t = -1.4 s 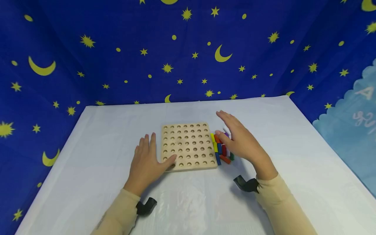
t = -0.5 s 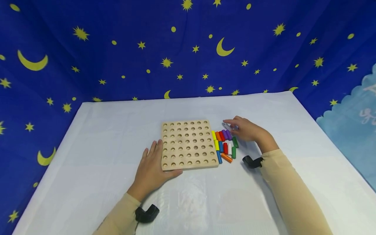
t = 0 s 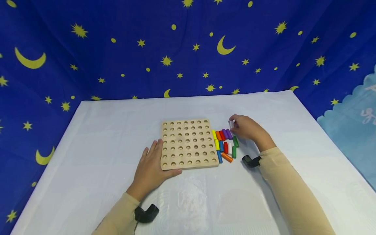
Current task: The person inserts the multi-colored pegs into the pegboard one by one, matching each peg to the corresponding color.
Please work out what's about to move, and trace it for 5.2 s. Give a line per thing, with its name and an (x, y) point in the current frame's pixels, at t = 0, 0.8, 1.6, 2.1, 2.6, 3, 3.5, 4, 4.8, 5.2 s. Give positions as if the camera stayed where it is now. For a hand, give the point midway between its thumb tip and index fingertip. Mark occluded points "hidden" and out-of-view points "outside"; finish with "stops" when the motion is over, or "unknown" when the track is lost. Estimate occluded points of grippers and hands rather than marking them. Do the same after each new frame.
white peg: (231, 124) (228, 121) (202, 115) (199, 116) stops
white peg: (230, 148) (230, 148) (230, 148) (230, 148) (230, 148) (230, 148) (230, 148) (234, 145) (230, 137) (214, 121)
right hand: (229, 126) (225, 123) (198, 116) (195, 117) (197, 121) (195, 119) (215, 118) (231, 148) (226, 138) (211, 123)

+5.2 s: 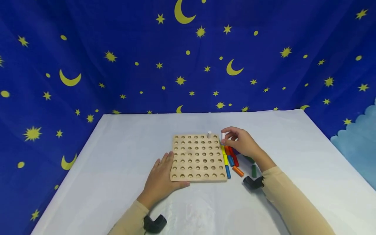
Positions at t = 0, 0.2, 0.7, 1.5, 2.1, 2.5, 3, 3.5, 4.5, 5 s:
white peg: (223, 136) (218, 134) stops
purple peg: (238, 149) (238, 149) (238, 149) (238, 149) (238, 149) (238, 147) (238, 146) (225, 136) (210, 138) (209, 138)
right hand: (220, 138) (215, 135) (213, 132) (212, 136) (230, 135) (234, 148) (234, 149) (222, 137) (206, 139) (207, 140)

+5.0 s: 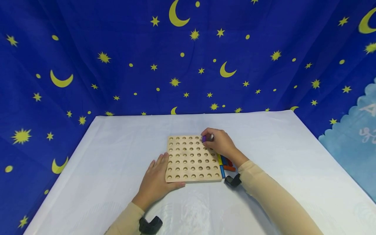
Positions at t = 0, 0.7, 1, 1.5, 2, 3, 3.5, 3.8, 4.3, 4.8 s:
purple peg: (228, 149) (228, 149) (228, 149) (229, 148) (229, 145) (212, 137) (211, 139) stops
right hand: (201, 141) (222, 135) (225, 149) (225, 149) (226, 147) (208, 140) (208, 141) (214, 140) (236, 157) (237, 157)

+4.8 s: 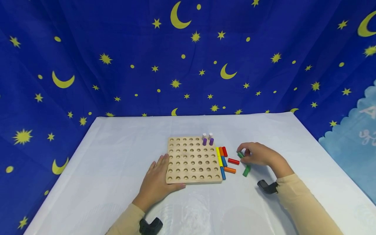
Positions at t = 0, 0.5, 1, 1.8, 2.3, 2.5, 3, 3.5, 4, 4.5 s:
green peg: (241, 155) (221, 145) (208, 146) (205, 148) stops
green peg: (247, 171) (247, 171) (247, 171) (247, 171) (247, 171) (247, 171) (247, 169) (243, 163) (226, 148) (213, 145)
right hand: (237, 158) (217, 147) (204, 149) (203, 150) (211, 149) (225, 156) (243, 171) (238, 165) (222, 150) (211, 146)

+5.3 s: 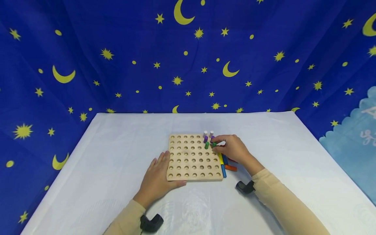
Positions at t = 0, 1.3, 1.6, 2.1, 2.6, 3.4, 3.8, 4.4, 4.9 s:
red peg: hidden (233, 158) (232, 158) (223, 150) (210, 148) (208, 151) stops
right hand: (211, 146) (230, 162) (230, 160) (220, 153) (207, 151) (205, 154) (210, 148) (223, 149) (225, 148)

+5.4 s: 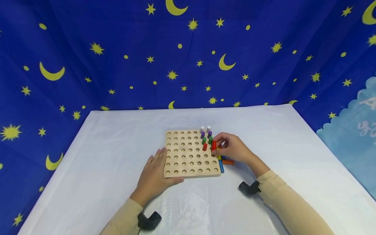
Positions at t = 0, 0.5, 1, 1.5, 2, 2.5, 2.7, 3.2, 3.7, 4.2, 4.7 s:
orange peg: (228, 162) (228, 162) (228, 162) (228, 163) (221, 154) (208, 151) (207, 151) stops
right hand: (211, 148) (210, 149) (215, 146) (227, 164) (218, 157) (205, 154) (203, 155) (203, 157) (218, 138) (216, 141) (220, 139)

